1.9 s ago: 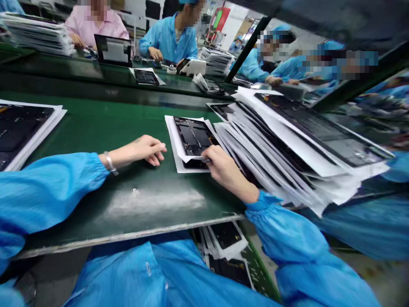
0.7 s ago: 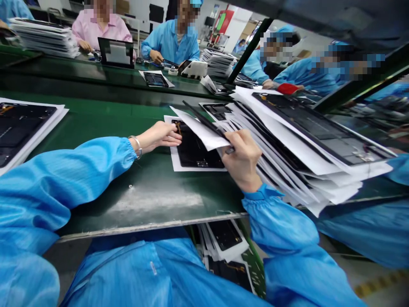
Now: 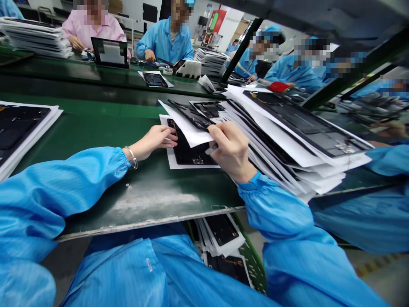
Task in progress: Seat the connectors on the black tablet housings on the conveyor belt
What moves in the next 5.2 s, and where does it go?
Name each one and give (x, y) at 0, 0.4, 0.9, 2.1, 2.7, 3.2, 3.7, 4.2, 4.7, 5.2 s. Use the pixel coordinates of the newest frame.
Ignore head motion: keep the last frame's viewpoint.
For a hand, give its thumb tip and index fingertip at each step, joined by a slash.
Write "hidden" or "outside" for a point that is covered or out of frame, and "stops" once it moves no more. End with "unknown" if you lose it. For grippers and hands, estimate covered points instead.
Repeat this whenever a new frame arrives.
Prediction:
black tablet housing on white sheet: (190, 118) (216, 114) (96, 45) (123, 171) (131, 170) (130, 171) (131, 171) (131, 171) (131, 172) (124, 169)
black stick tool: (212, 146) (291, 121) (285, 115) (142, 201) (118, 224) (122, 214) (119, 227) (108, 233) (109, 236) hidden
left hand: (173, 132)/(177, 133) (173, 156)/(187, 135) (117, 124)/(123, 101) (105, 200)/(105, 206) (99, 203)/(103, 194) (101, 202)/(102, 205) (98, 203)/(100, 206) (91, 216)/(100, 207) (87, 227)/(100, 210) (106, 219)/(110, 194)
right hand: (216, 134)/(203, 131) (244, 106)/(246, 107) (303, 88)/(240, 101) (129, 198)/(112, 196) (115, 206)/(109, 213) (117, 203)/(108, 212) (117, 208)/(104, 205) (112, 210)/(104, 210) (110, 220)/(102, 210) (125, 205)/(98, 200)

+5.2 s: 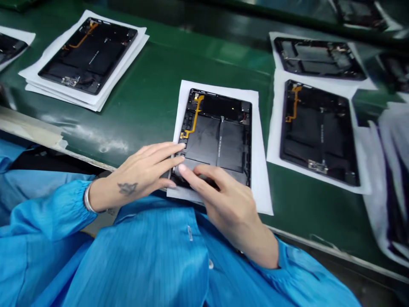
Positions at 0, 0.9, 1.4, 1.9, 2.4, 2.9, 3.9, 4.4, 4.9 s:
black stick tool: hidden hidden hidden (239, 246) (214, 235) (220, 187) (246, 206) (242, 227) (200, 209)
left hand: (176, 186)/(184, 162) (177, 181)/(183, 161) (176, 182)/(184, 161) (159, 177)/(175, 172) (159, 180)/(176, 175) (175, 183)/(188, 174) (177, 185)/(181, 179) (184, 200)/(182, 185) (167, 142)/(168, 141)
right hand: (204, 184)/(179, 167) (180, 184)/(180, 184) (179, 183)/(178, 181) (205, 234)/(188, 191) (197, 201)/(192, 189) (194, 176)/(186, 179) (215, 190)/(206, 191) (214, 203)/(203, 197) (207, 186)/(192, 189)

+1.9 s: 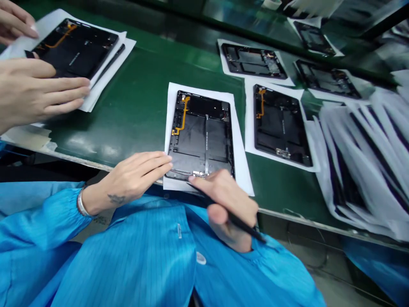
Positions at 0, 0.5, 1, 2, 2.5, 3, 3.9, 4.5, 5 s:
black tablet housing on white sheet: (202, 138) (202, 139) (202, 135) (201, 138) (200, 139) (199, 133) (78, 60) stops
black tablet housing on white sheet: (254, 62) (254, 62) (254, 62) (254, 62) (254, 62) (254, 62) (220, 36) (205, 33) (206, 138)
black stick tool: (233, 218) (210, 219) (212, 174) (234, 187) (233, 205) (196, 197) hidden hidden (228, 204)
left hand: (155, 173)/(170, 166) (156, 175)/(172, 169) (171, 177)/(182, 167) (174, 177)/(176, 172) (181, 191)/(178, 178) (163, 138)/(161, 138) (50, 7)/(35, 1) (132, 72)/(144, 59) (164, 164)/(167, 165)
right hand: (204, 213)/(185, 181) (192, 191)/(187, 179) (189, 167)/(182, 170) (207, 178)/(200, 179) (208, 189)/(198, 185) (200, 175)/(188, 180) (174, 46)/(180, 37) (205, 59)/(205, 60) (233, 187)/(225, 195)

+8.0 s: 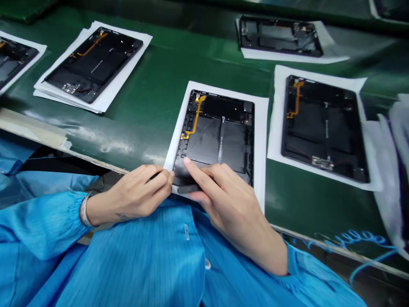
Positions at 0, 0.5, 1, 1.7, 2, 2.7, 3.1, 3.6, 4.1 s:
black tablet housing on white sheet: (216, 143) (208, 142) (205, 139) (206, 138) (210, 142) stops
black stick tool: (189, 188) hidden hidden hidden hidden (211, 240) (235, 252) (214, 193) (245, 210)
left hand: (166, 187)/(171, 179) (173, 182)/(181, 163) (174, 182)/(181, 165) (174, 180)/(182, 161) (172, 183)/(180, 160) (160, 180)/(175, 176) (167, 183)/(181, 176) (174, 184)/(181, 177) (170, 183)/(183, 179)
right hand: (187, 195)/(184, 162) (194, 181)/(177, 173) (182, 186)/(180, 183) (177, 187)/(181, 188) (188, 180)/(178, 170) (189, 202)/(184, 192) (205, 200)/(196, 194) (186, 183)/(179, 185) (211, 190)/(203, 193)

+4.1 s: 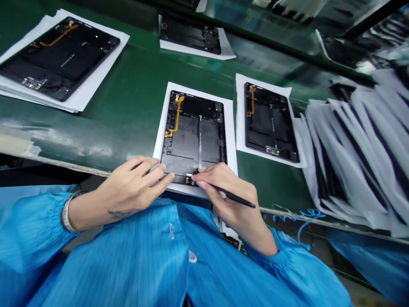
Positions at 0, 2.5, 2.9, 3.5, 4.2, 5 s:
black tablet housing on white sheet: (194, 139) (58, 47) stops
black tablet housing on white sheet: (190, 35) hidden (184, 1) (226, 170) (209, 153) (209, 150)
black stick tool: (227, 194) hidden (230, 185) (374, 238) (245, 208) (182, 209)

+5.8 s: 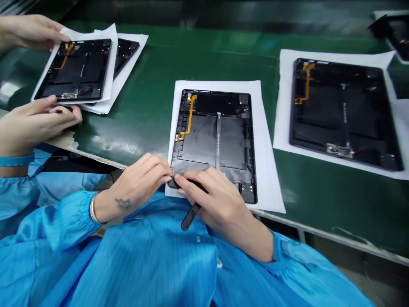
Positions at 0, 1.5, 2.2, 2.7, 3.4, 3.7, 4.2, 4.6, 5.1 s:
black tablet housing on white sheet: (214, 143) (207, 141) (200, 139) (201, 138) (200, 143) (203, 145) (205, 142) stops
black stick tool: (191, 215) hidden hidden hidden hidden (222, 251) (237, 257) (215, 190) (218, 198)
left hand: (169, 178)/(170, 177) (174, 191)/(177, 164) (176, 186)/(181, 163) (175, 187)/(180, 164) (161, 182)/(170, 161) (163, 183)/(176, 177) (165, 185)/(179, 179) (172, 186)/(185, 177) (163, 188)/(176, 180)
right hand: (184, 187)/(176, 180) (196, 182)/(179, 164) (185, 182)/(177, 179) (174, 184)/(182, 191) unknown

